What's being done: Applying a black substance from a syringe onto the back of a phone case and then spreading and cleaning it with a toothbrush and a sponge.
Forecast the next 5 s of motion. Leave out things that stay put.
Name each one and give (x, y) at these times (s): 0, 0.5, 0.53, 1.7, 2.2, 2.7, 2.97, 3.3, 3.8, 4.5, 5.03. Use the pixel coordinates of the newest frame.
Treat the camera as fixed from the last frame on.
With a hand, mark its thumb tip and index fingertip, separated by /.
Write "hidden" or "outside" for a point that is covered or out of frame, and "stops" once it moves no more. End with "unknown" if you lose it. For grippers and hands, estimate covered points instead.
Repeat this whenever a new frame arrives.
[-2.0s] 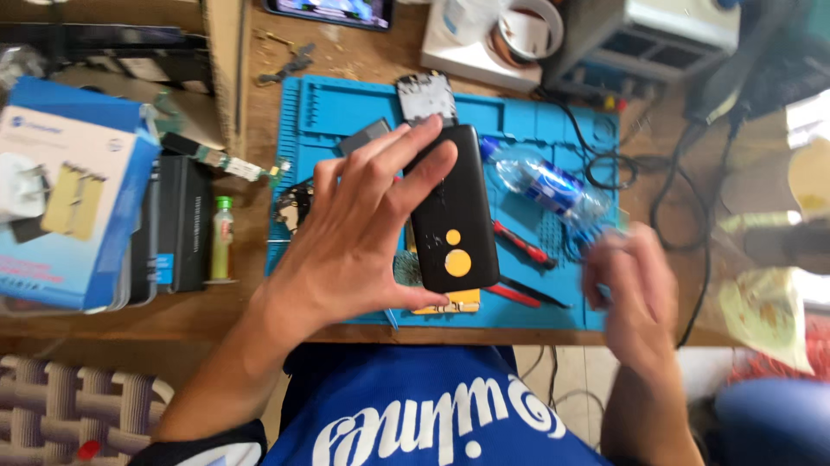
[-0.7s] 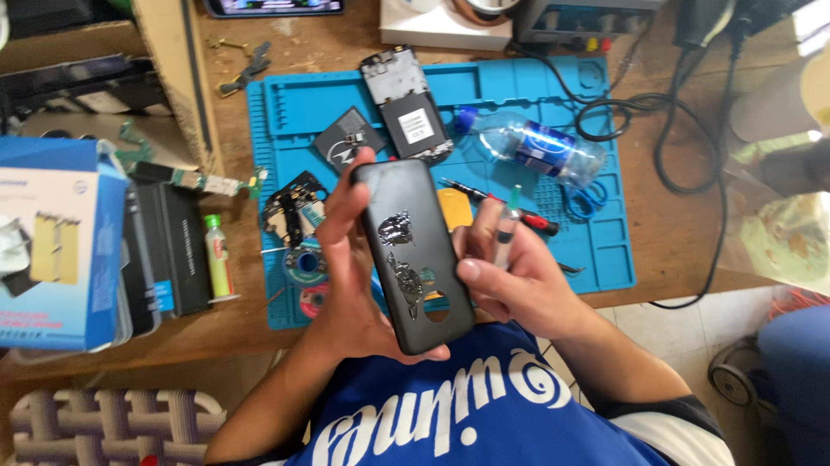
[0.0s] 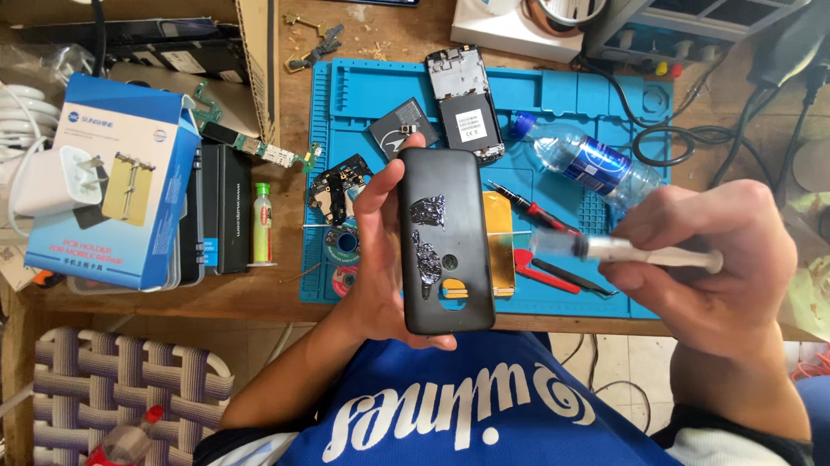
black phone back cover: (445, 241) (436, 244) (436, 245) (450, 250) (455, 254) (456, 257) (458, 259) (458, 259) (466, 259) (409, 231) (389, 243)
clear syringe with green tip: (622, 251) (560, 286) (559, 286) (577, 257) (575, 249) (580, 247) (588, 257) (593, 246) (582, 249) (592, 252) (581, 240)
left hand: (443, 354)/(395, 175) (436, 359)/(389, 184) (437, 359)/(389, 184) (448, 369)/(402, 192) (450, 371)/(409, 195) (448, 373)/(412, 196) (448, 375)/(412, 195) (448, 375)/(412, 197) (461, 372)/(424, 197) (340, 166)/(391, 139) (318, 169)/(381, 146)
right hand: (622, 277)/(660, 238) (580, 310)/(597, 284) (580, 309)/(597, 285) (590, 273)/(607, 254) (589, 268)/(610, 245) (593, 262)/(609, 245) (604, 262)/(619, 246) (610, 262)/(626, 243) (595, 265)/(613, 245) (593, 263)/(602, 257) (565, 240)/(572, 237)

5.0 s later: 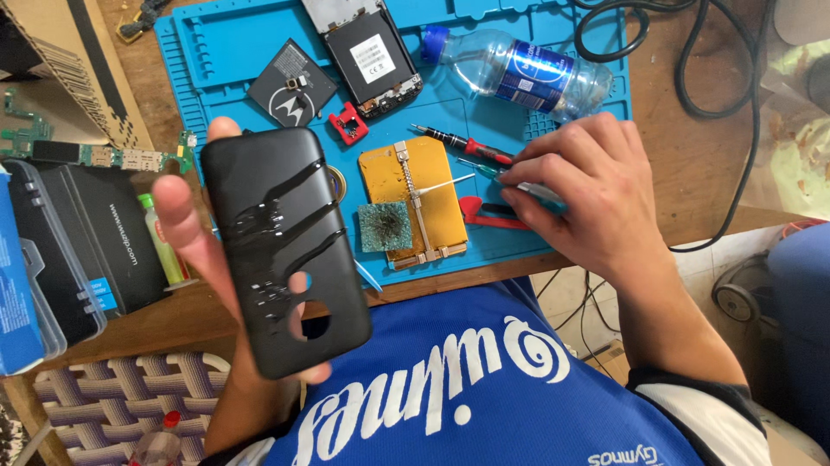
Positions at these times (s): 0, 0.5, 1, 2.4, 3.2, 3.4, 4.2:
black phone back cover: (285, 250) (276, 249) (239, 236) (274, 265) (308, 275) (314, 285) (326, 278)
clear syringe with green tip: (521, 185) (539, 189) (534, 194) stops
blue toothbrush: hidden hidden hidden (384, 300) (377, 290) (382, 199) (384, 299)
left hand: (164, 182)/(221, 137) (146, 193)/(202, 139) (103, 195)/(206, 179) (331, 379)/(188, 206) (338, 401)/(210, 212) (341, 407)/(217, 214) (352, 397)/(213, 211)
right hand: (504, 189)/(512, 182) (538, 203)/(558, 196) (433, 260)/(449, 241) (422, 286)/(449, 273) (414, 268)/(441, 255) (424, 204)/(424, 190) (425, 278)/(433, 259)

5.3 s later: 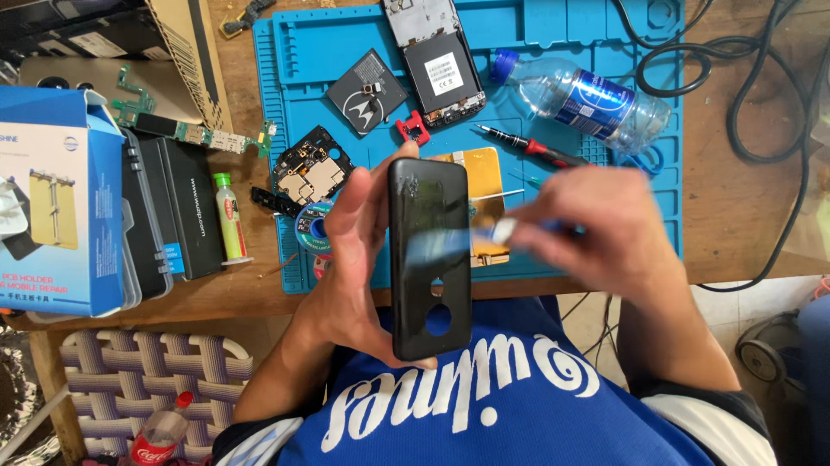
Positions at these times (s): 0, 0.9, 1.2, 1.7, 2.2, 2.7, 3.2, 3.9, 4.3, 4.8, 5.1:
black phone back cover: (429, 259) (435, 259) (392, 246) (410, 232) (418, 243) (399, 256) (382, 254) (389, 254) (383, 264) (359, 252) (362, 257)
blue toothbrush: (499, 232) (501, 263) (541, 187) (548, 207) stops
green sponge square: (456, 215) (456, 215) (456, 215) (455, 206) (426, 203) (401, 235) (386, 244) (365, 237) (367, 235) (358, 297) (370, 197)
left hand: (426, 375)/(362, 180) (423, 373)/(364, 181) (298, 176)/(363, 142) (445, 336)/(333, 191) (443, 343)/(348, 181) (406, 373)/(341, 190) (394, 373)/(316, 182) (405, 374)/(345, 177) (376, 391)/(327, 170) (334, 392)/(305, 160) (344, 390)/(304, 163)
right hand: (510, 247)/(515, 239) (515, 265)/(516, 252) (553, 200)/(567, 194) (444, 223)/(491, 199) (432, 244)/(432, 213) (456, 351)/(410, 244) (436, 374)/(393, 265) (469, 406)/(388, 267) (474, 405)/(382, 264) (451, 426)/(369, 309) (448, 380)/(373, 238)

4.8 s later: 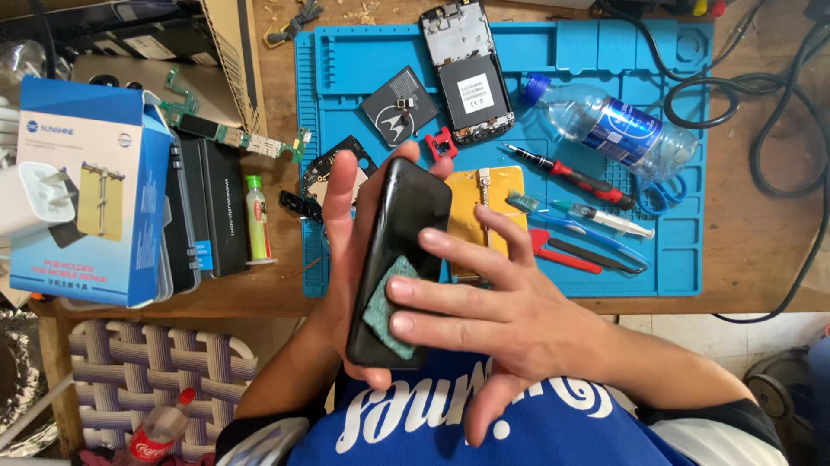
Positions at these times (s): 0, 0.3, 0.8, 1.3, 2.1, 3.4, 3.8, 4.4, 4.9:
black phone back cover: (399, 263) (404, 268) (395, 258) (399, 265) (389, 269) (389, 265) (391, 261) (417, 270) (389, 266)
green sponge square: (393, 307) (414, 212) (392, 291) (406, 267) (426, 251) (431, 226) (396, 254) (429, 178) (416, 296)
left hand: (371, 398)/(351, 172) (381, 397)/(352, 175) (338, 355)/(339, 166) (368, 400)/(342, 179) (340, 303)/(364, 172) (338, 400)/(343, 172) (341, 245)/(382, 162) (377, 409)/(364, 183) (331, 170)/(410, 160)
right hand: (476, 441)/(399, 319) (478, 395)/(408, 250) (490, 458)/(393, 329) (486, 429)/(402, 292) (490, 413)/(418, 277) (443, 309)/(426, 246) (437, 359)/(393, 289) (460, 353)/(426, 223) (446, 363)/(411, 309)

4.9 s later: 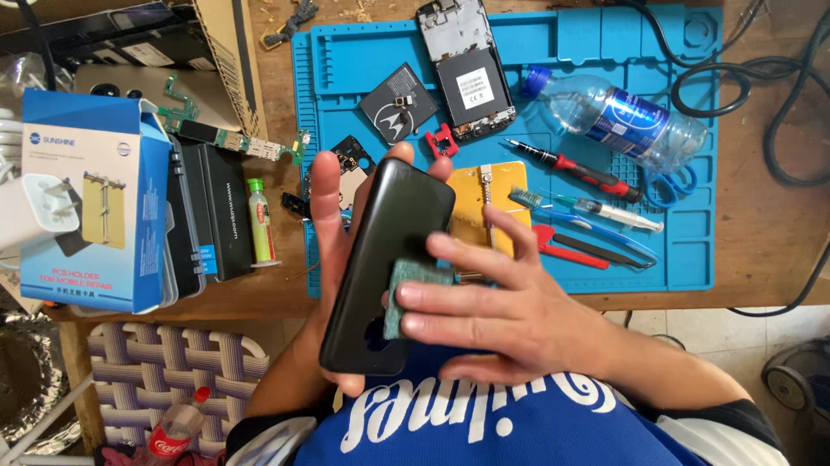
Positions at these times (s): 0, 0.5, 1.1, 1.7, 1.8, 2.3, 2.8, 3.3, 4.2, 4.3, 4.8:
black phone back cover: (388, 267) (399, 264) (437, 261) (429, 276) (411, 273) (387, 270) (403, 261) (428, 268) (412, 271) (401, 268) (379, 270)
green sponge square: (414, 296) (407, 303) (408, 329) (435, 190) (409, 261) (401, 305) (414, 289) (401, 262) (413, 326) (418, 241) (449, 213)
left hand: (329, 172)/(405, 160) (346, 179)/(413, 158) (449, 342)/(372, 197) (407, 406)/(350, 187) (393, 405)/(335, 189) (322, 225)/(378, 167) (385, 404)/(332, 184) (419, 390)/(356, 184) (318, 236)/(383, 165) (350, 402)/(330, 177) (284, 272)/(354, 166)
right hand: (445, 363)/(409, 309) (440, 389)/(404, 335) (500, 455)/(404, 359) (493, 378)/(429, 226) (495, 428)/(419, 282) (453, 378)/(413, 314) (466, 403)/(415, 269) (501, 421)/(412, 273) (515, 447)/(415, 329) (488, 380)/(424, 261) (444, 291)/(451, 207)

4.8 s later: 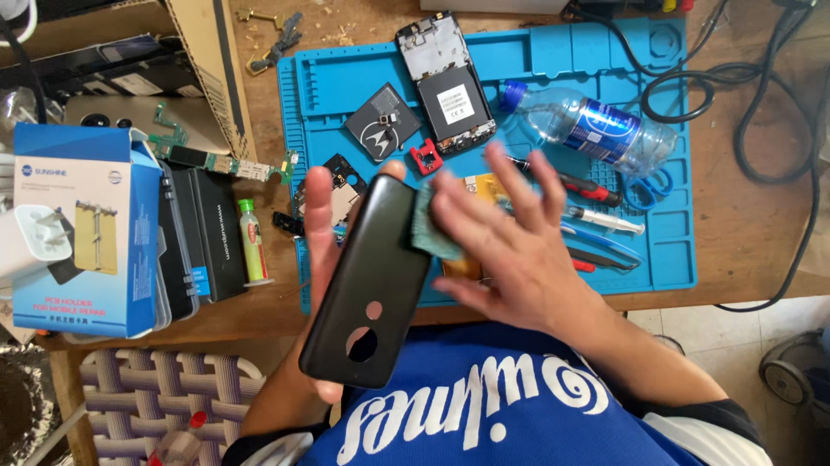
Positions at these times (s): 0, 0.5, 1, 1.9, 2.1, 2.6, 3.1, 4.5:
black phone back cover: (368, 281) (394, 276) (442, 269) (411, 287) (395, 289) (412, 269) (444, 266) (420, 288)
clear syringe with green tip: (598, 217) (598, 217) (598, 217) (598, 217) (598, 217) (598, 217) (660, 208) (514, 237)
green sponge square: (436, 221) (433, 309) (514, 304) (458, 215) (516, 203) (512, 232) stops
left hand: (275, 287)/(340, 181) (349, 408)/(346, 187) (406, 379)/(377, 189) (466, 371)/(341, 282) (440, 400)/(315, 253) (396, 367)/(360, 195) (446, 387)/(393, 205) (400, 413)/(371, 214)
right hand: (434, 299)/(436, 216) (432, 313)/(414, 282) (500, 291)/(483, 279) (452, 230)/(467, 245) (520, 219)/(519, 214) (562, 231)/(571, 208) (591, 209)/(612, 197) (547, 270)/(566, 250)

